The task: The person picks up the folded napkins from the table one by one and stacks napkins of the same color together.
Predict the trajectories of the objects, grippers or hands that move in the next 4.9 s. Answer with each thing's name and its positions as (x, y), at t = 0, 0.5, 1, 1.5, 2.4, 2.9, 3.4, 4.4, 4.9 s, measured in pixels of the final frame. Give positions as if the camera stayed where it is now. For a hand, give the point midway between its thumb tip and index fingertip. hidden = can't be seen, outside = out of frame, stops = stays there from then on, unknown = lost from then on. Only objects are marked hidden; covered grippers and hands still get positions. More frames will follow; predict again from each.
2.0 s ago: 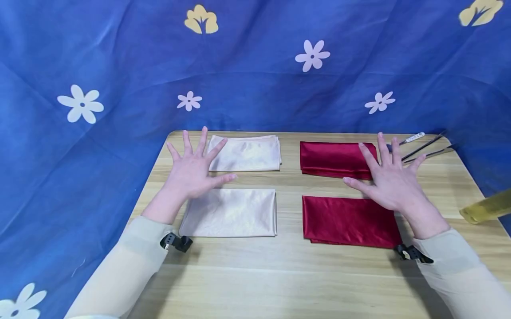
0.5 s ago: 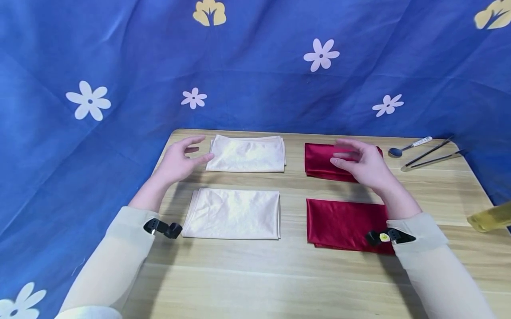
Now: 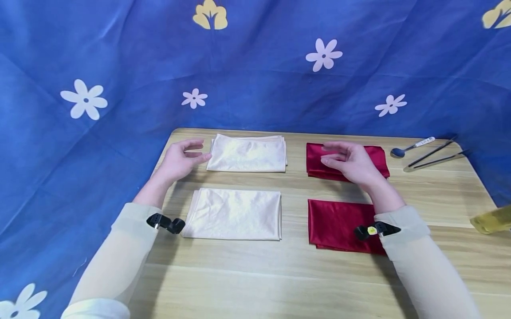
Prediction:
left hand: (193, 147) (194, 150) (195, 151) (199, 152) (201, 157) (201, 157) (201, 153) (198, 153) (195, 157)
right hand: (310, 152) (296, 153) (282, 153) (272, 153) (270, 157) (269, 152) (270, 155) (271, 156) (273, 162)

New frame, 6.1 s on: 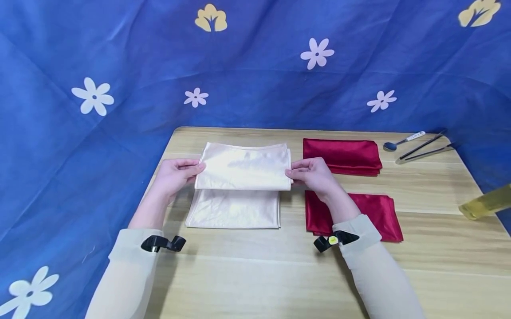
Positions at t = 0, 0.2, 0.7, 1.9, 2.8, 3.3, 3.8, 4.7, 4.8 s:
folded cream satin napkin: (245, 167) (244, 170) (241, 179) (236, 201) stops
left hand: (189, 165) (189, 168) (185, 176) (183, 198) (179, 199) (172, 193) (185, 185) (225, 166) (229, 164)
right hand: (273, 171) (272, 175) (270, 185) (263, 207) (263, 199) (270, 192) (295, 181) (343, 171) (348, 170)

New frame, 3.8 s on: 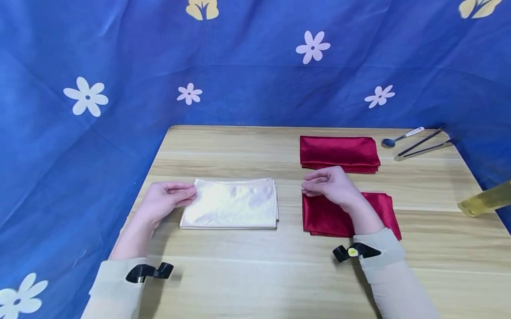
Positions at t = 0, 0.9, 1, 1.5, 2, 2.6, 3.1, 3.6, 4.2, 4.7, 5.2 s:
left hand: (179, 190) (220, 169) (225, 167) (245, 158) (270, 156) (285, 150) (294, 149) stops
right hand: (292, 183) (342, 171) (347, 170) (369, 162) (372, 154) (364, 152) (360, 154) (360, 158) (359, 156) (360, 153) (363, 153)

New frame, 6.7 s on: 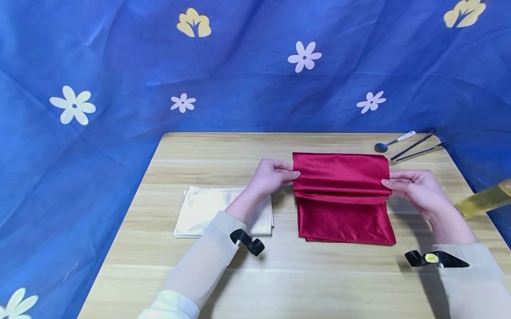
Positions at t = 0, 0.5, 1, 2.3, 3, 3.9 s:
folded red satin napkin: (342, 178) (345, 190) (347, 205) (346, 215) stops
left hand: (285, 173) (287, 186) (291, 200) (290, 214) stops
right hand: (373, 180) (378, 193) (382, 208) (376, 218) stops

